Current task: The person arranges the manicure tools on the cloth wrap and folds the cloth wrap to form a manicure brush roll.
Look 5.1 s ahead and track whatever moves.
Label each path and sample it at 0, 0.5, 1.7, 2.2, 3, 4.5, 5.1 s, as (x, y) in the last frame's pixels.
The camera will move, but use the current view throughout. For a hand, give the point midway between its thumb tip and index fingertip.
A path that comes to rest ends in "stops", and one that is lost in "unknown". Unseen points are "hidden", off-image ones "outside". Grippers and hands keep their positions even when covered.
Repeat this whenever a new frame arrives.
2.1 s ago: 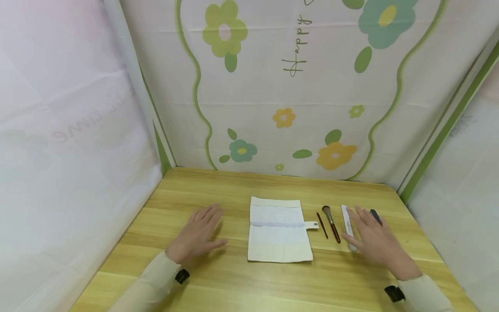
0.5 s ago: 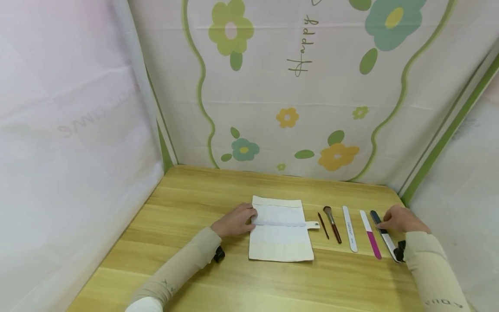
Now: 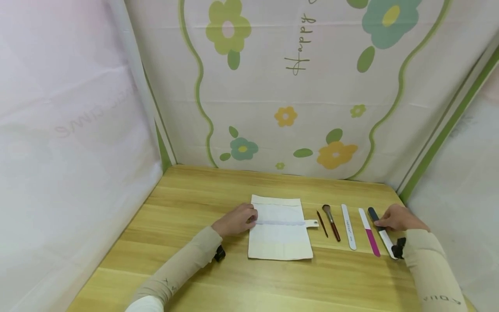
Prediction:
black and white nail file: (383, 232) (367, 218) (270, 190) (261, 193) (257, 215) (258, 220) (259, 225)
left hand: (254, 225) (256, 225) (256, 220) (257, 220) (256, 220) (253, 246) (253, 245)
right hand: (385, 228) (367, 214) (271, 184) (263, 187) (259, 208) (257, 204) (257, 210)

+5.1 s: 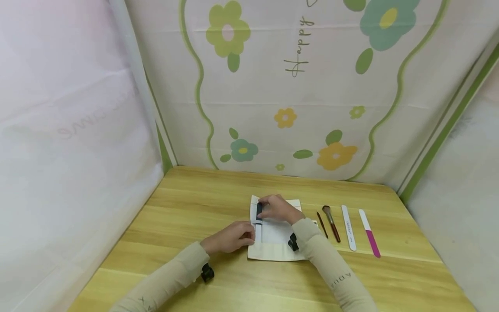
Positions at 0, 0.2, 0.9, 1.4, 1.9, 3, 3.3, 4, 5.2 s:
white nail file: (349, 228) (349, 228) (349, 228) (349, 228) (349, 228) (348, 218) (333, 209) (277, 192) (266, 213)
left hand: (253, 245) (254, 244) (255, 239) (265, 225) stops
right hand: (258, 211) (258, 213) (286, 215) (334, 224) (354, 231) (350, 219) (337, 208) (278, 192) (267, 211)

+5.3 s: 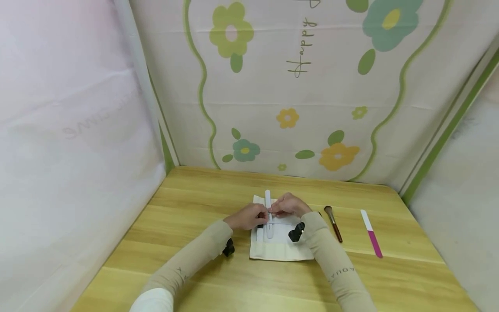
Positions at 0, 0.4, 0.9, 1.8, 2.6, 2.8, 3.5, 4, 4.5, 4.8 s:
white nail file: (269, 214) (270, 220) (270, 223) (270, 224) (271, 224) (271, 227) (272, 232) stops
left hand: (268, 223) (268, 223) (267, 223) (267, 223) (267, 223) (268, 223) (273, 223) (281, 226) stops
right hand: (269, 213) (271, 217) (272, 205) (273, 206) (274, 209) (274, 213) (313, 209) (365, 219) (375, 221) (372, 225)

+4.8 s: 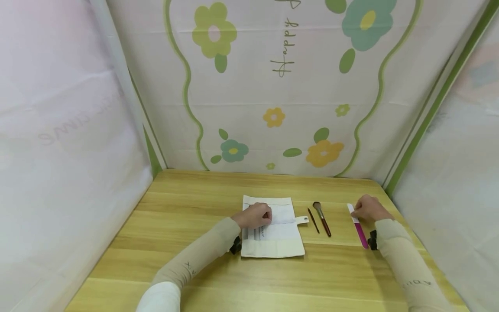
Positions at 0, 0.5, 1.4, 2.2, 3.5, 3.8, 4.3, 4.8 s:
pink and white nail file: (358, 225) (357, 224) (336, 209) (279, 190) (270, 209) (270, 215) (271, 222) (271, 223)
right hand: (358, 218) (359, 216) (334, 200) (279, 180) (272, 199) (273, 205) stops

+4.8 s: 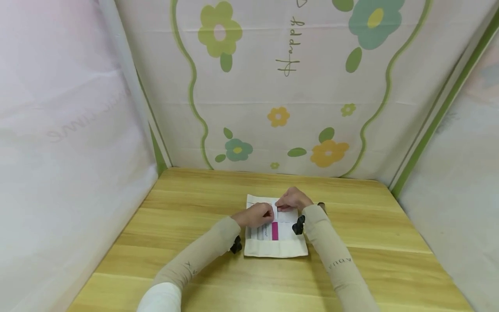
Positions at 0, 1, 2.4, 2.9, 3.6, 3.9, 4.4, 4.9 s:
thin brown manicure stick: (316, 219) (316, 219) (318, 221) (317, 215) (287, 201) (280, 205) (280, 214) (282, 219)
right hand: (277, 208) (296, 204) (317, 217) (314, 209) (286, 194) (280, 198) (280, 207) (282, 214)

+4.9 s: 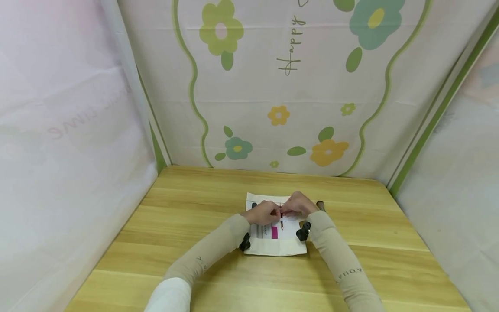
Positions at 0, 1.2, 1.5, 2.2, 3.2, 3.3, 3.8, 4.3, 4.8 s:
brush with dark red handle: (321, 205) (321, 205) (321, 205) (321, 205) (326, 209) (322, 204) (301, 195) (293, 198) (293, 209)
right hand: (281, 212) (283, 213) (292, 210) (330, 212) (325, 205) (322, 201) (300, 192) (292, 199) (292, 208)

